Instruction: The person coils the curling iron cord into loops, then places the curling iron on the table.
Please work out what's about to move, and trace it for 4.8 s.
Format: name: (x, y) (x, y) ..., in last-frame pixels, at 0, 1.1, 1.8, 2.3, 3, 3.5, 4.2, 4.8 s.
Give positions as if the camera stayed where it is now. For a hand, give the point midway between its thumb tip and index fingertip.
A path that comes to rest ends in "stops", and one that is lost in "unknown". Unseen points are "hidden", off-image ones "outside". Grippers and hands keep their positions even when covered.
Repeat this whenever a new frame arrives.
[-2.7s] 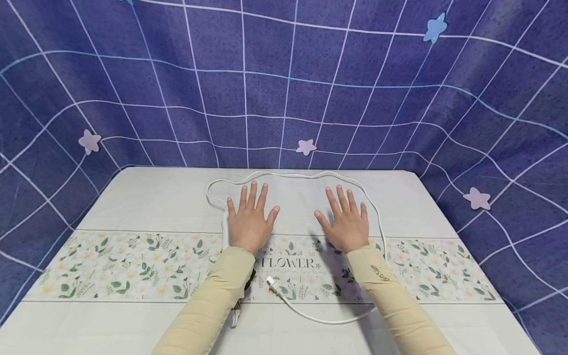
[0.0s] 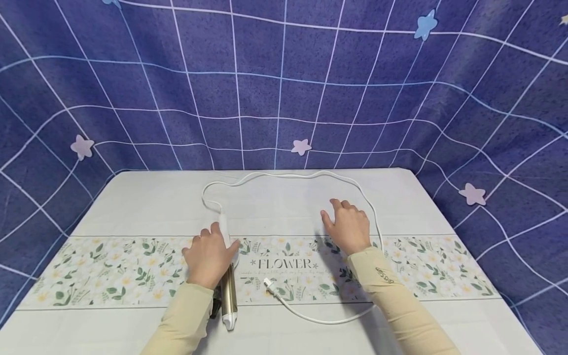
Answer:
white and gold curling iron with cord: (227, 266) (227, 266) (228, 262) (226, 259) (224, 252) (225, 245) (228, 238) (233, 232)
left hand: (220, 237) (223, 268) (221, 264) (216, 259) (216, 252) (216, 245) (219, 236) (224, 228)

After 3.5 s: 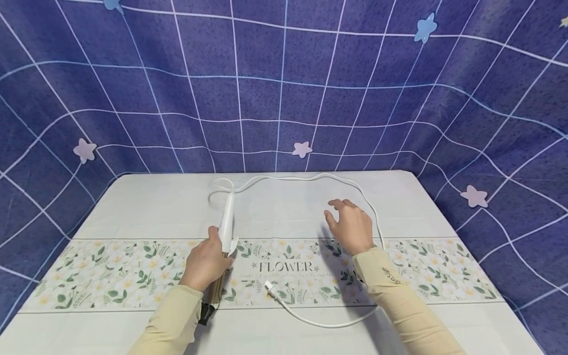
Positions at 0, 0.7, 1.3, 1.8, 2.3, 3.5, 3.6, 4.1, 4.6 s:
white and gold curling iron with cord: (225, 248) (229, 241) (235, 234) (240, 231) (248, 227) (258, 228) (259, 228) stops
left hand: (217, 248) (220, 239) (225, 230) (232, 229) (238, 229) (248, 229) (248, 229) (249, 226) (252, 225)
right hand: (321, 208) (323, 206) (322, 206) (322, 206) (321, 204) (305, 200) (304, 200) (294, 200) (283, 191)

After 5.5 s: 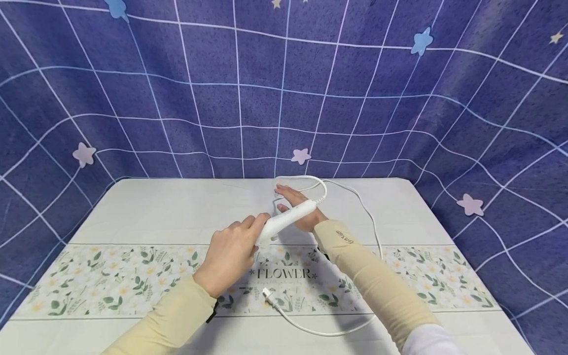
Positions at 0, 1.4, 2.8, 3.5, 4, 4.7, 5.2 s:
white and gold curling iron with cord: (265, 234) (255, 226) (259, 229) (266, 237) (268, 236) (265, 233) (264, 232)
left hand: (253, 232) (243, 228) (241, 234) (249, 237) (254, 235) (256, 231) (255, 230)
right hand: (271, 197) (295, 216) (318, 206) (308, 193) (303, 181) (299, 188) (302, 203)

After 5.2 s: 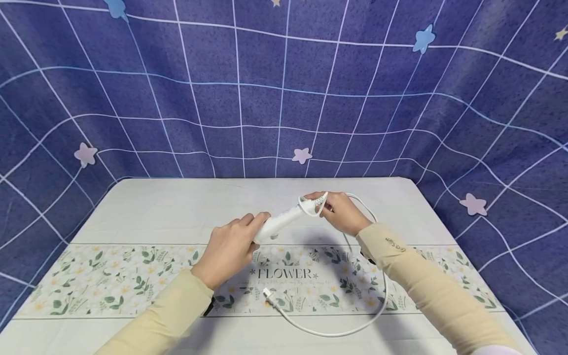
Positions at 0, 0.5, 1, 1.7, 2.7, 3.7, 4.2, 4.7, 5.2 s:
left hand: (256, 230) (256, 229) (257, 230) (247, 223) (246, 222) (252, 224) (252, 226) (256, 226) (259, 226)
right hand: (303, 203) (306, 222) (305, 222) (311, 230) (315, 224) (295, 210) (297, 195) (298, 195) (304, 191)

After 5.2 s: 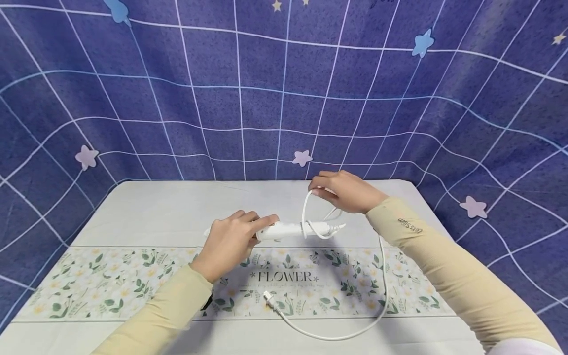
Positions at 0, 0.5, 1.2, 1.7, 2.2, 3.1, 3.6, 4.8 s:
white and gold curling iron with cord: (267, 232) (266, 228) (261, 217) (261, 219) (257, 217) (256, 220) (261, 224) (267, 231)
left hand: (260, 228) (261, 225) (254, 216) (258, 220) (251, 218) (245, 218) (249, 221) (257, 226)
right hand: (305, 193) (312, 191) (307, 216) (306, 235) (306, 247) (308, 241) (301, 235) (287, 213)

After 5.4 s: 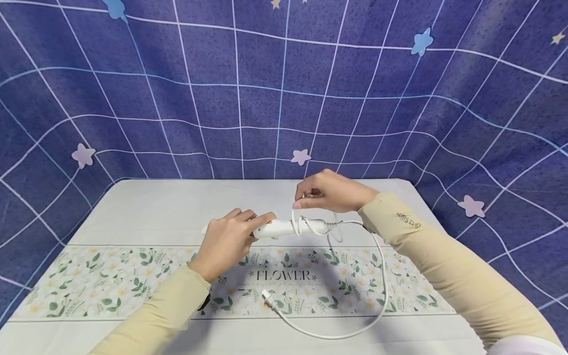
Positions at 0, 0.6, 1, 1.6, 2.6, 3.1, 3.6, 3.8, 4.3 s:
white and gold curling iron with cord: (265, 230) (266, 230) (268, 227) (264, 220) (259, 217) (257, 218) (257, 220) (257, 222) (258, 224)
left hand: (257, 226) (260, 227) (262, 225) (260, 220) (253, 217) (249, 217) (248, 217) stops
right hand: (292, 209) (302, 207) (301, 209) (305, 218) (298, 228) (297, 239) (300, 245) (302, 245) (302, 238)

